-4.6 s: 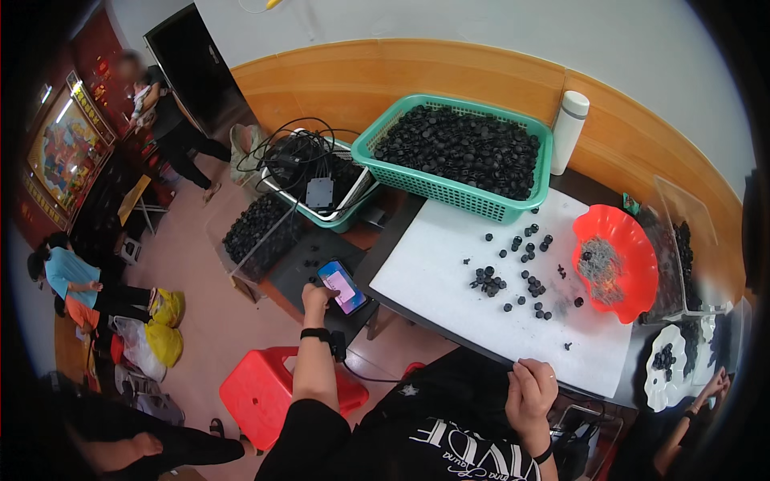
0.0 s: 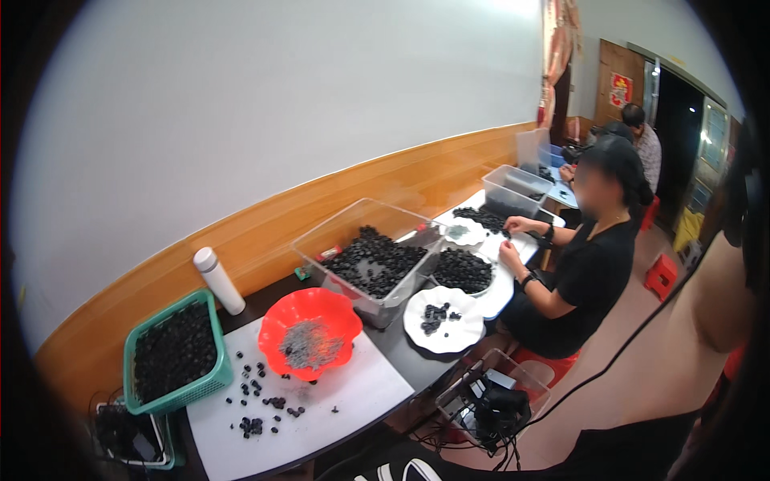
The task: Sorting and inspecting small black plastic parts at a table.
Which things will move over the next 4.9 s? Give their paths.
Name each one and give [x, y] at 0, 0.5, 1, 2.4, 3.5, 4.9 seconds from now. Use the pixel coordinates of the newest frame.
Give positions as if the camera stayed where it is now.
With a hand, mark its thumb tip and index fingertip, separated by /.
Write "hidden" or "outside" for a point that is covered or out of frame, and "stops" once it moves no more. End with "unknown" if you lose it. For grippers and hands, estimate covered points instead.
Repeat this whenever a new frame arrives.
bunch of small black plastic parts: [251, 426] [251, 426] [251, 426] [251, 426] [268, 405] [267, 401]

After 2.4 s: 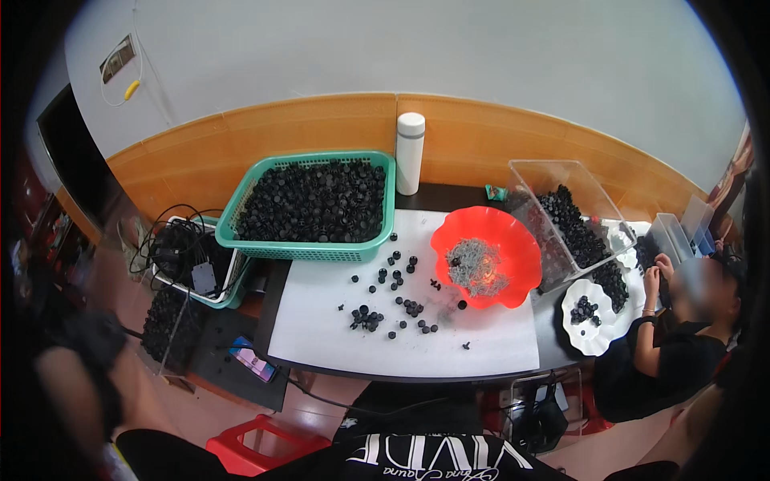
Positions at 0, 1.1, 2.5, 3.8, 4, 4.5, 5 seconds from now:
bunch of small black plastic parts: [366, 319] [395, 313] [393, 305] [395, 308] [387, 300] stops
left hand: [208, 352]/[183, 305] [423, 340]/[403, 296] [437, 359]/[436, 316] [442, 338]/[435, 305] [423, 343]/[420, 312] [415, 335]/[414, 302] [415, 339]/[419, 310]

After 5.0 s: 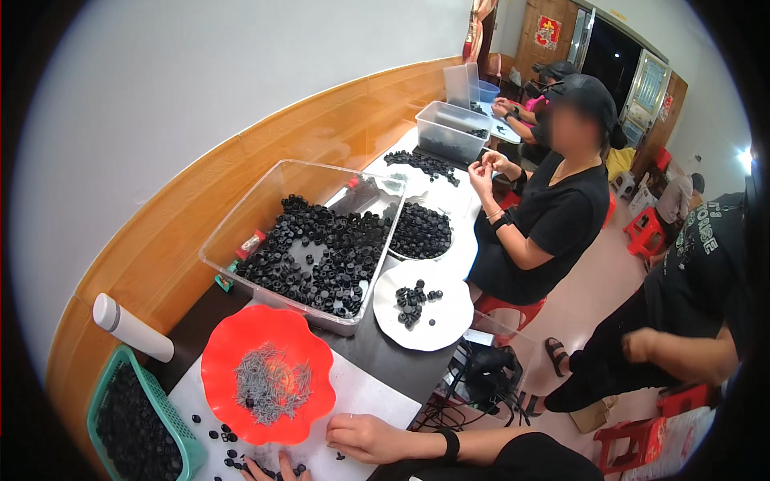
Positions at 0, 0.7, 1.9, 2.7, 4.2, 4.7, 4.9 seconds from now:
left hand: [307, 471]/[280, 451] [308, 473]/[278, 452] [302, 477]/[289, 457] outside/[268, 470] outside/[288, 469] outside/[283, 475] outside/[282, 478]

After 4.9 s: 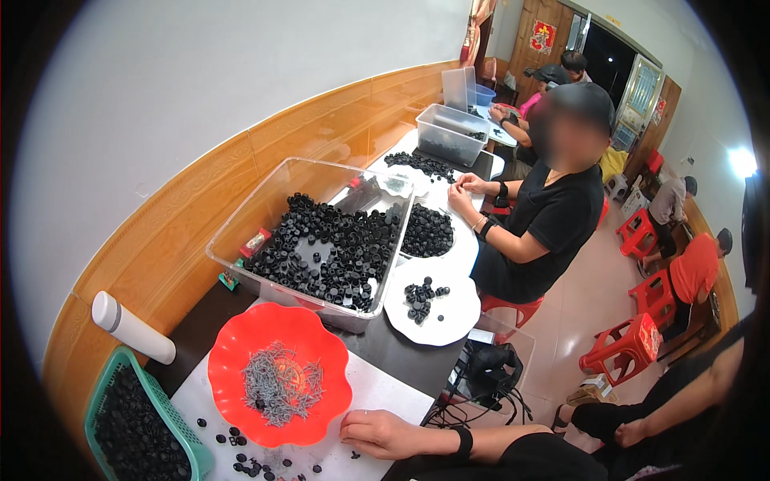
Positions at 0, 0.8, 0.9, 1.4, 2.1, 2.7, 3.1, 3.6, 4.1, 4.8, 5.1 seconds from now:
left hand: outside/[294, 480] outside/[299, 480] outside/[300, 479] outside/[293, 471] outside/[299, 477] outside/[295, 477] outside/[293, 476] [334, 475]/[307, 464] [331, 466]/[283, 466] [336, 471]/[301, 461] [323, 469]/[294, 462]
right hand: [350, 442]/[345, 437] [351, 441]/[345, 436] [351, 442]/[345, 436] [350, 440]/[344, 435] [349, 442]/[344, 436] [350, 442]/[345, 436] [350, 441]/[345, 436] [363, 433]/[359, 430] [362, 429]/[357, 427] stops

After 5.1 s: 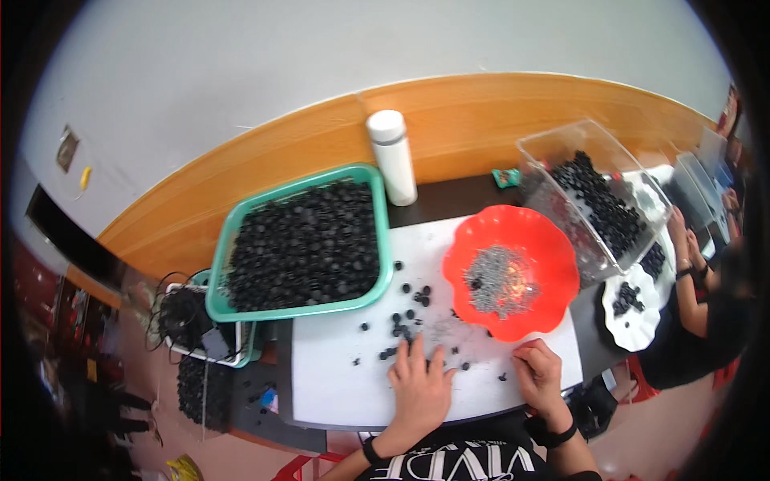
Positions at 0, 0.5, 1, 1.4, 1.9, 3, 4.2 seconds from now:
small round black plastic cap: [476, 284] [476, 284] [479, 278] [493, 268] [472, 339] stops
right hand: [516, 360]/[517, 357] [522, 364]/[523, 358] [485, 282]/[477, 274] [496, 281]/[494, 273] [480, 311]/[473, 290] [508, 258]/[507, 240] [502, 358]/[503, 355]

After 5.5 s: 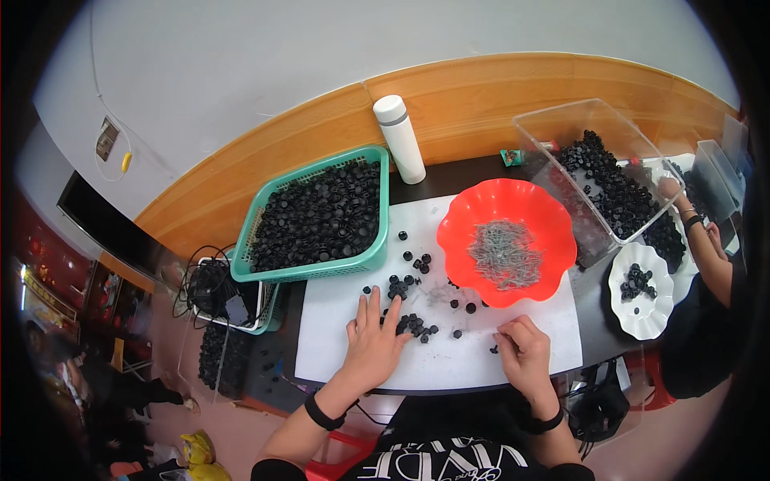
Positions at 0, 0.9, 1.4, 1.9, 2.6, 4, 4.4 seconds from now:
red scalloped bowl of metal pins: [507, 243] [507, 243] [507, 243] [507, 243] [504, 238] [471, 207] [471, 207]
left hand: [406, 338]/[393, 299] [426, 374]/[416, 323] [424, 283]/[410, 243] [422, 331]/[427, 294] [437, 245]/[442, 253] [373, 344]/[356, 318] [371, 346]/[363, 322]

